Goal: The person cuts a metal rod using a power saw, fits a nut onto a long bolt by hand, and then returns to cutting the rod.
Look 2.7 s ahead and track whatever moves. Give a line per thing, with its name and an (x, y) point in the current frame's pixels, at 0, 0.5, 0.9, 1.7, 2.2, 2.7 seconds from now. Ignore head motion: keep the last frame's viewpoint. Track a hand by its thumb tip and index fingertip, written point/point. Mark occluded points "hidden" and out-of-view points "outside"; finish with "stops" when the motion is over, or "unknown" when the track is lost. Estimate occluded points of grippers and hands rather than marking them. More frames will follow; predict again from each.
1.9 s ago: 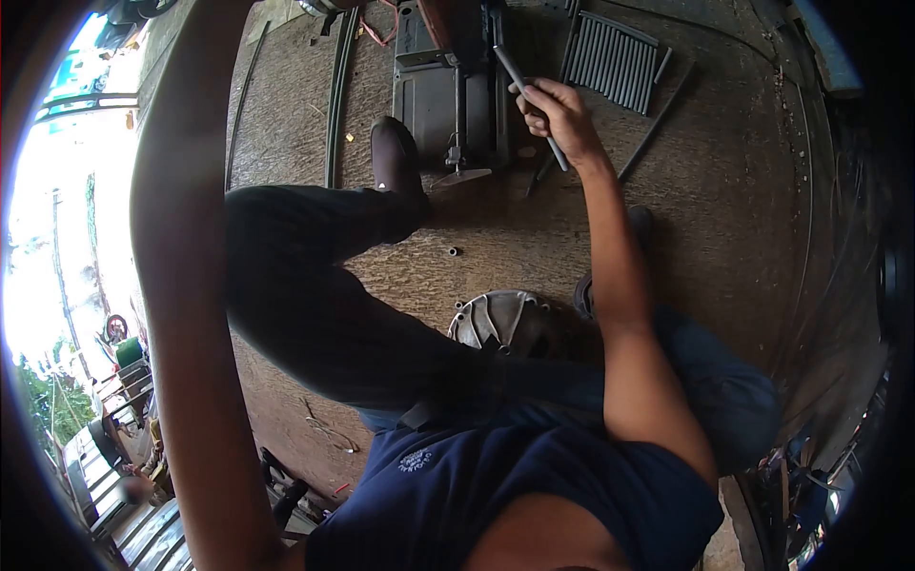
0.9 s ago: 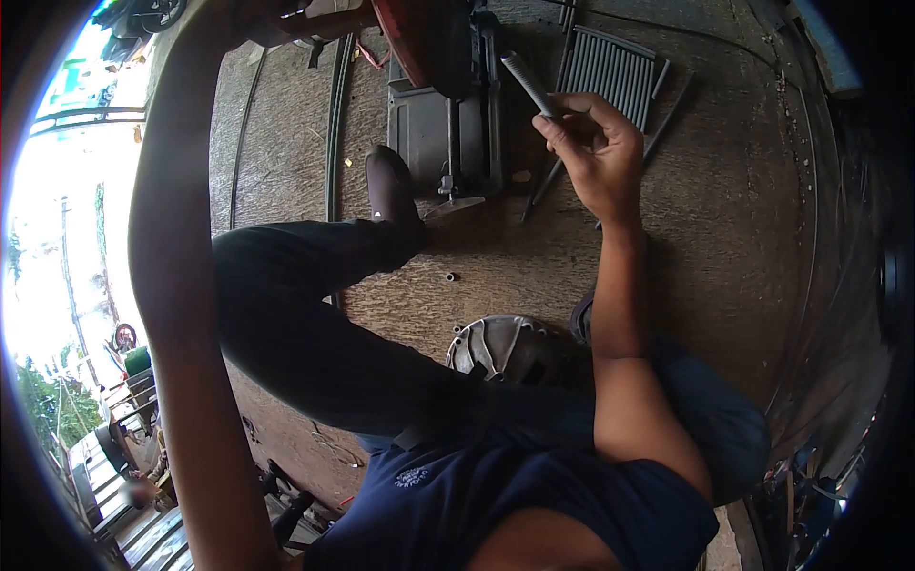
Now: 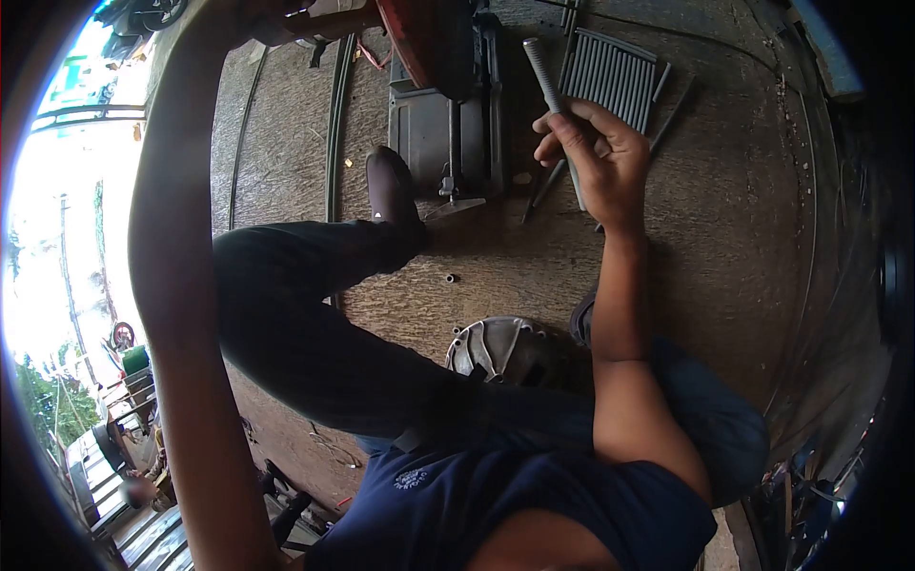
threaded steel rod: (559, 123) (555, 116) (535, 104) (508, 104) (502, 92) (502, 91)
left hand: outside outside outside (304, 10)/(321, 1) (307, 12)/outside outside
right hand: (556, 118)/(545, 108) (551, 118)/(543, 110) (533, 110)/(537, 97) (510, 110)/(515, 98) (501, 94)/(501, 84) (501, 94)/(500, 83)

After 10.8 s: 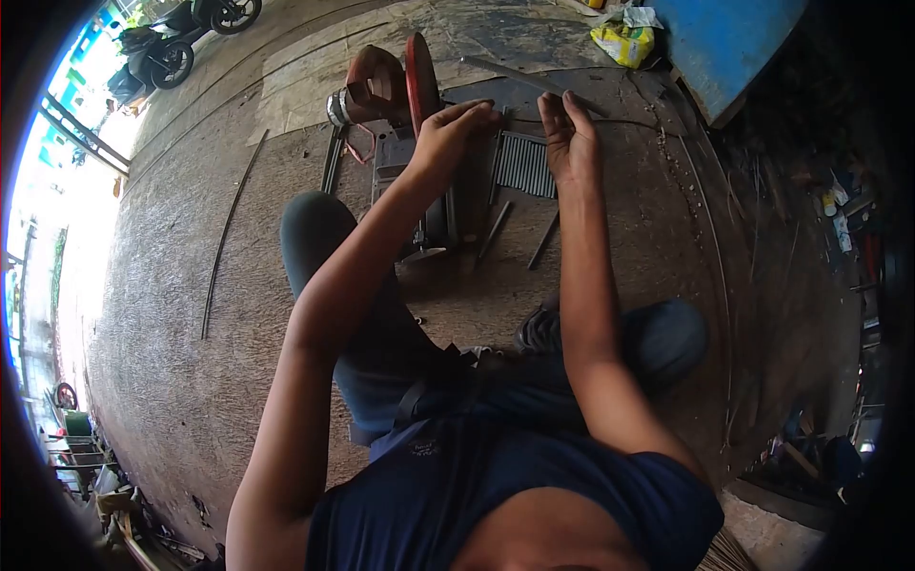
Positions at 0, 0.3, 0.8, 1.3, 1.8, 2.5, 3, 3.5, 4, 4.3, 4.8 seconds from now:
threaded steel rod: (526, 81) (531, 91) (522, 120) (483, 143) (452, 194) (457, 193) (485, 186) (498, 168) (502, 163) (502, 160) (509, 146)
steel hex nut: hidden hidden hidden hidden hidden (478, 266) (561, 111) (582, 164) (573, 161) (573, 155) (581, 146)
left hand: (481, 106)/(488, 103) (469, 98)/(480, 91) (502, 124)/(506, 98) (479, 159)/(478, 146) (445, 200)/(447, 189) (454, 201)/(460, 185) (500, 195)/(496, 184) (512, 179)/(505, 166) (518, 174)/(512, 162) (519, 171)/(512, 159) (521, 158)/(512, 149)
right hand: (568, 97)/(564, 97) (558, 99)/(559, 95) (526, 114)/(526, 116) (488, 149)/(484, 147) (461, 284)/(450, 273) (473, 261)/(472, 250) (566, 108)/(560, 98) (582, 172)/(575, 150) (572, 168)/(566, 147) (571, 162)/(565, 142) (581, 154)/(575, 130)

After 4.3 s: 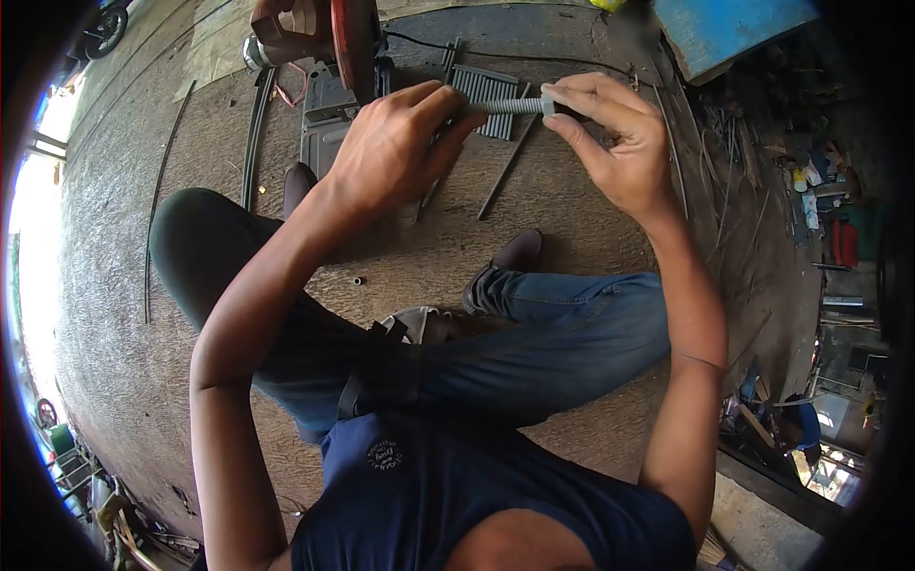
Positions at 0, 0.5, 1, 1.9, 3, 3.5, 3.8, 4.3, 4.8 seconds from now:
threaded steel rod: (446, 110) (458, 92) (479, 26) (467, 49) (477, 60) (456, 61) (436, 90) (390, 165) (398, 159)
steel hex nut: (548, 104) (563, 95) (607, 42) (589, 64) hidden (431, 256) (431, 256) (343, 274) (420, 219)
left hand: (471, 126)/(462, 108) (475, 110)/(462, 96) (512, 41)/(503, 27) (513, 60)/(498, 49) (518, 69)/(504, 63) (497, 72)/(491, 63) (464, 101)/(441, 98) (395, 184)/(392, 179) (412, 169)/(403, 164)
right hand: (550, 120)/(545, 90) (568, 111)/(564, 76) (608, 59)/(612, 28) (587, 56)/(583, 90) (624, 85)/(600, 45) (584, 83)/(575, 78) (477, 188)/(482, 182) (357, 299)/(351, 293) (434, 227)/(435, 220)

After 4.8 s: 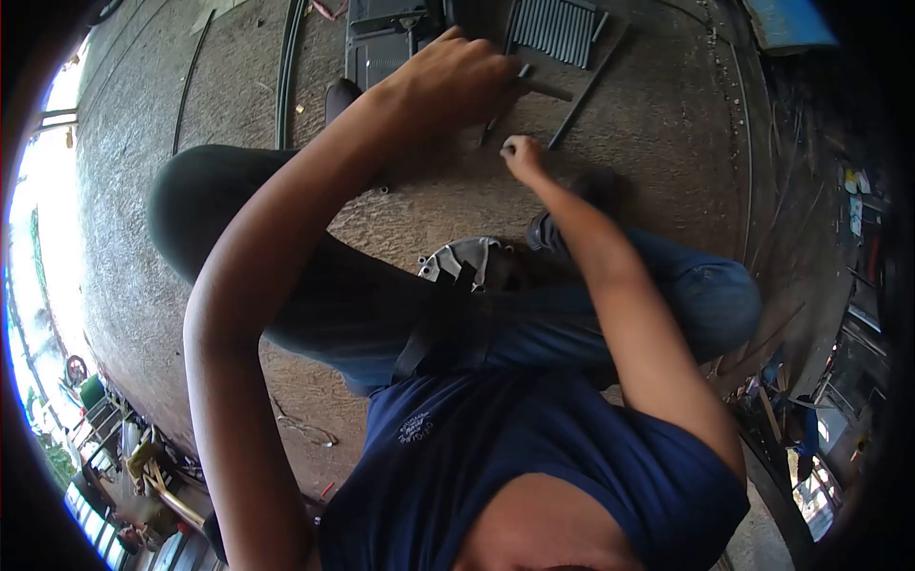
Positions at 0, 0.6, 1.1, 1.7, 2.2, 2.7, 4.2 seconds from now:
threaded steel rod: (493, 77) (537, 49) (555, 21) (557, 26) (556, 45) (543, 40) (520, 20)
steel hex nut: (508, 150) (864, 166) (810, 97) (821, 106) (806, 132) (844, 147) hidden
left hand: (512, 92)/(499, 84) (560, 70)/(543, 59) (583, 40)/(564, 32) (581, 45)/(568, 33) (589, 68)/(578, 50) (564, 57)/(552, 48) (569, 41)/(535, 31)
right hand: (501, 153)/(502, 145) (657, 62)/(649, 27) (678, 64)/(676, 31) (672, 55)/(666, 51) (706, 58)/(692, 123) (652, 83)/(657, 55) (636, 81)/(648, 52)

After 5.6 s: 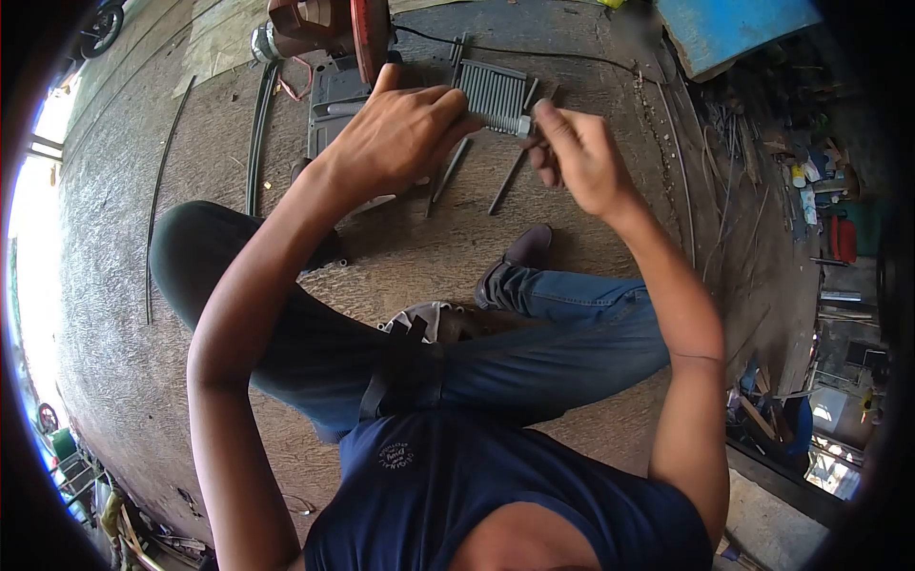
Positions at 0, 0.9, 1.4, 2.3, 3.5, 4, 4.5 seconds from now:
right hand: (520, 146)/(525, 146) (507, 146)/(519, 126) (550, 104)/(526, 135) (507, 164)/(504, 138) (508, 159)/(512, 123) (503, 142)/(503, 125) (512, 148)/(511, 128)

